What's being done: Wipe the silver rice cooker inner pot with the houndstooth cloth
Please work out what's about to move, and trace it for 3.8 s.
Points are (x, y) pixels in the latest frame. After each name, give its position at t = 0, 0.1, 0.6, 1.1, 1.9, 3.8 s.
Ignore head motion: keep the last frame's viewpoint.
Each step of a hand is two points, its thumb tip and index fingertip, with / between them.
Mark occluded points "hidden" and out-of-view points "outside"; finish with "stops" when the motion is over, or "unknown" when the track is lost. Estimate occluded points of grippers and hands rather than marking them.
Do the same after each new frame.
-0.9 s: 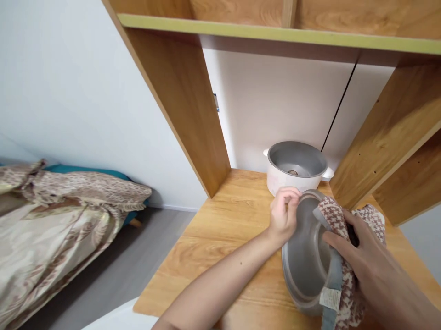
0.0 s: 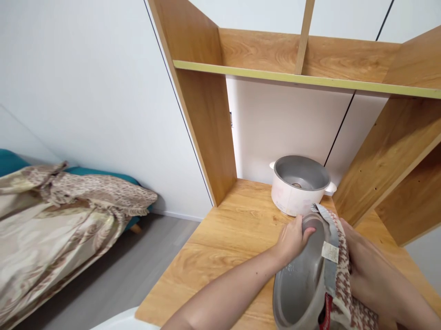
silver rice cooker inner pot: (307, 277) (306, 277) (304, 270) (304, 265) (311, 273) (304, 257)
brown and white houndstooth cloth: (341, 275) (340, 275) (337, 271) (336, 268) (341, 267) (334, 261)

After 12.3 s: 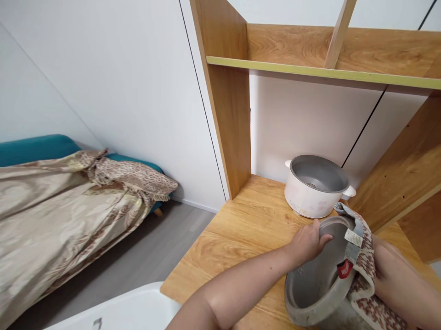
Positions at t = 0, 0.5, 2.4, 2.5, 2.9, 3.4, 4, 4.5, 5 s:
silver rice cooker inner pot: (327, 277) (325, 264) (323, 264) (323, 262) (323, 266) (327, 279) (329, 278) (322, 266) (323, 264)
brown and white houndstooth cloth: (363, 273) (364, 277) (363, 274) (362, 272) (359, 272) (365, 273) (367, 272) (355, 266) (358, 266)
left hand: (330, 236)/(319, 230) (330, 234)/(319, 229) (330, 234)/(318, 229) (329, 234)/(318, 228) (329, 235)/(319, 230) (334, 240)/(322, 232) (333, 240)/(322, 232) (330, 235)/(319, 228) (326, 235)/(317, 219)
right hand: (350, 259)/(336, 241) (322, 289)/(349, 243) (321, 290)/(349, 245) (322, 296)/(338, 243) (339, 279)/(344, 230) (342, 257)/(331, 247) (344, 254)/(332, 246) (344, 268)/(336, 225) (343, 277)/(344, 226)

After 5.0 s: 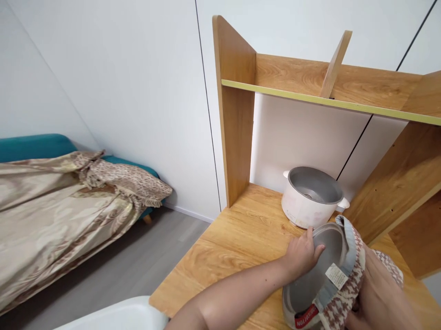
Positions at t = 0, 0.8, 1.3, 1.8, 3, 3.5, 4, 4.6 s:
silver rice cooker inner pot: (318, 277) (311, 285) (312, 286) (314, 278) (315, 291) (316, 281) (316, 274) (317, 282)
left hand: (322, 247)/(313, 230) (329, 247)/(319, 238) (326, 246)/(317, 236) (323, 243)/(313, 237) stops
right hand: (337, 289)/(338, 236) (341, 299)/(324, 239) (339, 287)/(323, 242) (330, 300)/(332, 246) (335, 278)/(326, 248) (337, 287)/(332, 242) (310, 295)/(342, 249) (339, 285)/(331, 242)

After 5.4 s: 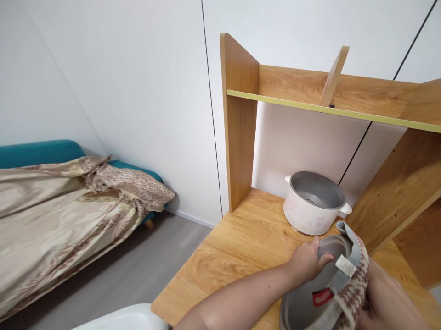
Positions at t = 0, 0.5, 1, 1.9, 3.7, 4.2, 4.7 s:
silver rice cooker inner pot: (319, 291) (320, 279) (320, 277) hidden (317, 284) (318, 283) (323, 295)
brown and white houndstooth cloth: (354, 282) (354, 283) (354, 283) (347, 289) hidden (352, 291) (363, 287)

